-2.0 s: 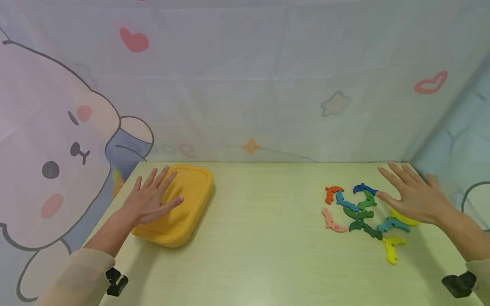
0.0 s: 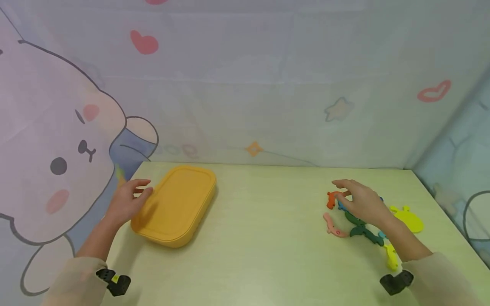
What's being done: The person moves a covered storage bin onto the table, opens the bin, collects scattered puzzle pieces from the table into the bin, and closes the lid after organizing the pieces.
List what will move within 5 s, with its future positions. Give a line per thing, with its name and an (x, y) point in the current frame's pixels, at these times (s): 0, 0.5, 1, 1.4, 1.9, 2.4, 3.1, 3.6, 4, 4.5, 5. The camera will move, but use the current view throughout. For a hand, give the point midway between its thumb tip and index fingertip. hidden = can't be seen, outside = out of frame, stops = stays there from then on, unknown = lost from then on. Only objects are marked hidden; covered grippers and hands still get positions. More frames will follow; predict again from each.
yellow plastic lid: (176, 203) (176, 203) (176, 203) (176, 203) (177, 203) (180, 203) (195, 206) (208, 209) (218, 210) (227, 212) (233, 212)
yellow plastic storage bin: (177, 212) (177, 212) (177, 212) (177, 212) (178, 213) (181, 213) (195, 215) (208, 218) (218, 219) (227, 220) (233, 220)
left hand: (156, 182) (154, 188) (157, 190) (154, 192) (154, 195) (157, 196) (170, 200) (183, 205) (193, 207) (201, 208) (207, 209)
right hand: (326, 187) (312, 188) (297, 190) (284, 190) (273, 196) (263, 203) (257, 204) (252, 209) (252, 205) (255, 203) (259, 204)

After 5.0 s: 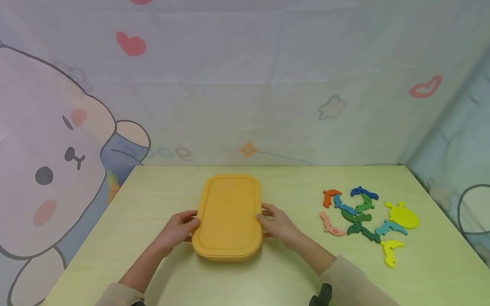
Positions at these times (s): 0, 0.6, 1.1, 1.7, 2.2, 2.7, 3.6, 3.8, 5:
yellow plastic lid: (229, 214) (239, 214) (249, 213) (260, 212) (266, 212) stops
yellow plastic storage bin: (229, 223) (239, 222) (249, 222) (260, 221) (266, 220) (270, 219) stops
left hand: (202, 213) (213, 212) (222, 211) (231, 210) (237, 210) (241, 210) (243, 207) (247, 214) (257, 237)
right hand: (255, 206) (264, 205) (273, 205) (283, 204) (290, 203) (293, 203) (292, 206) (291, 211) (284, 237)

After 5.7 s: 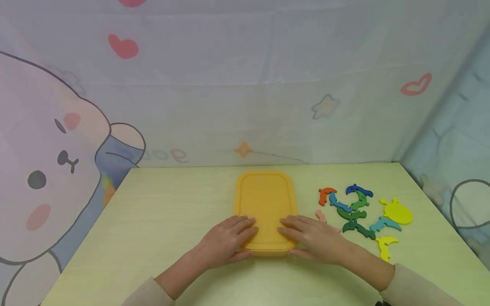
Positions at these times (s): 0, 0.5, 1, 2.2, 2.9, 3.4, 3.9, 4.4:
left hand: (253, 235) (253, 235) (252, 233) (230, 201) (233, 196) stops
right hand: (280, 236) (280, 235) (280, 233) (280, 227) (280, 226) (279, 227) (280, 228) (286, 208)

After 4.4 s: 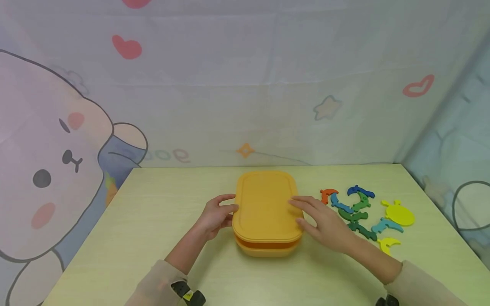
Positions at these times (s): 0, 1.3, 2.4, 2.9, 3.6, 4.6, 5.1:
yellow plastic lid: (267, 205) (268, 205) (267, 205) (268, 203) (260, 201) (233, 200) (218, 199)
left hand: (237, 198) (236, 197) (237, 198) (237, 196) (230, 194) (204, 194) (191, 195)
right hand: (287, 208) (296, 191) (292, 194) (292, 193) (285, 192) (260, 191) (247, 189)

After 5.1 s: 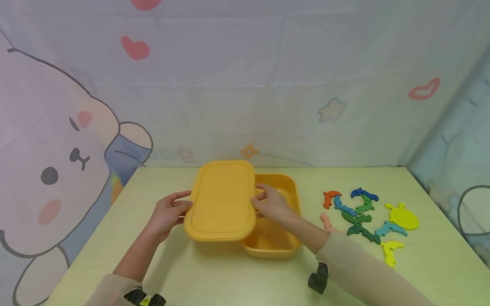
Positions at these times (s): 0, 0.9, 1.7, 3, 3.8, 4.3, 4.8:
yellow plastic lid: (222, 199) (198, 199) (186, 206) (182, 221) (184, 227) stops
left hand: (195, 195) (172, 197) (160, 203) (159, 218) (161, 222) (162, 225) (160, 219)
right hand: (251, 190) (229, 191) (218, 198) (211, 217) (211, 224) (211, 224) (207, 221)

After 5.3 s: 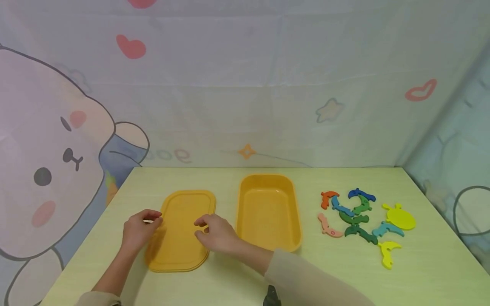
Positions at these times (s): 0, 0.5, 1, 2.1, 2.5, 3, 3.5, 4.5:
left hand: (165, 213) (183, 208) (203, 205) (233, 201) (236, 203) stops
right hand: (198, 225) (205, 222) (219, 223) (256, 199) (268, 197) (285, 194) (300, 201) (313, 218)

